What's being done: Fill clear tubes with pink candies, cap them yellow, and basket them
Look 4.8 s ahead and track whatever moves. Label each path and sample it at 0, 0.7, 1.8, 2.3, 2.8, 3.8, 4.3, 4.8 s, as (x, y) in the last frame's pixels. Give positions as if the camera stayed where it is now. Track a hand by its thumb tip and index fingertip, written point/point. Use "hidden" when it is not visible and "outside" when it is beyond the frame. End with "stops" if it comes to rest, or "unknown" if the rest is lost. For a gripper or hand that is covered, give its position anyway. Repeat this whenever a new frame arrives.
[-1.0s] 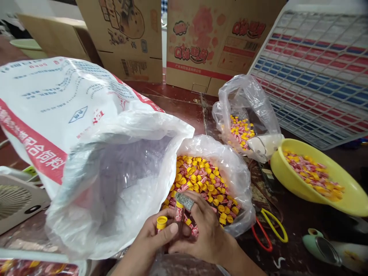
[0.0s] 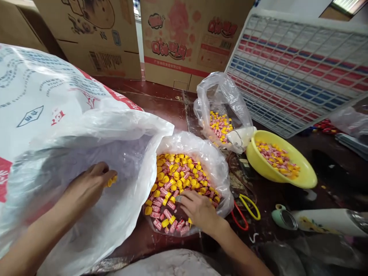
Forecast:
clear candy tube with yellow cap: (110, 182) (133, 229) hidden hidden hidden hidden hidden hidden
clear candy tube with yellow cap: (114, 179) (149, 223) hidden hidden hidden hidden hidden hidden
clear candy tube with yellow cap: hidden hidden hidden hidden hidden (143, 237) (133, 233) (104, 210)
left hand: (105, 182)/(117, 181) (164, 226)/(160, 228) outside unknown
right hand: (182, 203)/(179, 204) (166, 215)/(163, 203) (193, 198)/(188, 198) (191, 200)/(191, 204) (175, 225)/(172, 216) (142, 245)/(144, 233) (145, 263)/(148, 208) (183, 200)/(179, 204)

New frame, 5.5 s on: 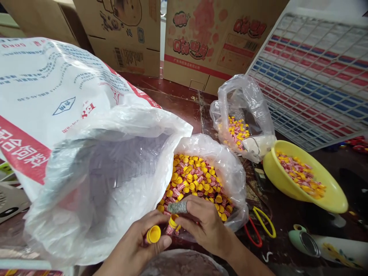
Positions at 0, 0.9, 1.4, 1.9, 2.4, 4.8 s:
clear candy tube with yellow cap: (153, 235) (141, 176) (140, 182) (132, 202) (141, 172) hidden
clear candy tube with yellow cap: (171, 225) (144, 171) (141, 183) (138, 196) (146, 169) hidden
left hand: (175, 236)/(178, 231) (135, 174)/(144, 173) (136, 173)/(144, 177) (126, 196)/(133, 199) (146, 175)/(151, 173) unknown
right hand: (174, 223)/(176, 223) (202, 192)/(200, 190) (195, 201)/(194, 203) (204, 199)/(209, 207) (201, 196)/(203, 196) (207, 193)/(207, 194)

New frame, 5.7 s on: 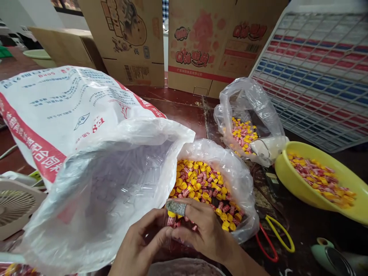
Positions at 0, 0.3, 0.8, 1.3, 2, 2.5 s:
clear candy tube with yellow cap: (171, 220) (174, 227) (143, 197) (128, 219) (154, 268) (160, 245)
clear plastic tube: hidden hidden hidden (145, 208) (168, 237) (177, 222)
left hand: (174, 226)/(175, 222) (179, 225)/(178, 226) (141, 195)/(146, 193) (147, 214)/(148, 206) (164, 247)/(177, 231) (166, 228)/(172, 208)
right hand: (168, 232)/(166, 207) (158, 250)/(165, 211) (215, 198)/(215, 203) (196, 200)/(197, 200) (184, 200)/(183, 194) (170, 255)/(173, 201)

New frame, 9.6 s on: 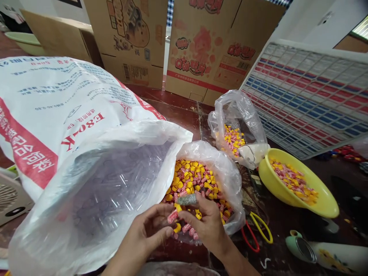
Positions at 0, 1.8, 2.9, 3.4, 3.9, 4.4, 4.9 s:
clear candy tube with yellow cap: (173, 215) (98, 208) (153, 242) hidden hidden hidden hidden
clear plastic tube: hidden hidden hidden hidden hidden (150, 232) (160, 243)
yellow cap with pink candy: hidden hidden hidden hidden hidden (179, 226) (170, 240)
left hand: (176, 227)/(174, 214) (88, 208)/(101, 204) (172, 241)/(174, 236) unknown
right hand: (179, 211)/(181, 208) (192, 199)/(191, 198) (171, 232)/(182, 232) (202, 199)/(202, 201) (199, 204)/(197, 203) (181, 222)/(182, 222) (166, 243)/(176, 237)

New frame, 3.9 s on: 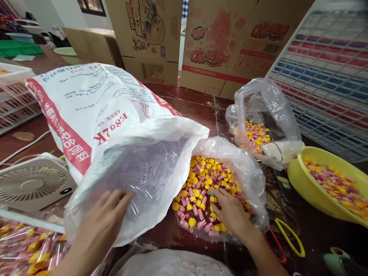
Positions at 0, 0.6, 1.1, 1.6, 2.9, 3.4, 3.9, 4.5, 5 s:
clear plastic tube: hidden (166, 222) (176, 234) (110, 216) (162, 248) hidden hidden hidden hidden
yellow cap with pink candy: hidden (194, 220) (185, 232) (115, 214) (165, 251) hidden hidden hidden hidden
clear plastic tube: hidden hidden hidden hidden hidden hidden hidden (144, 220) (170, 238)
yellow cap with pink candy: hidden hidden hidden hidden hidden hidden hidden (197, 215) (180, 237)
left hand: (119, 203)/(132, 197) (168, 225)/(166, 219) (184, 238)/(188, 235) (104, 206)/(125, 199) (174, 243)/(181, 230) unknown
right hand: (215, 201)/(212, 200) (197, 217)/(197, 217) (181, 235)/(191, 230) (213, 205)/(215, 201) (173, 234)/(184, 233) (223, 213)/(225, 218) (208, 207)/(203, 201) (198, 213)/(199, 212) (176, 237)/(183, 235)

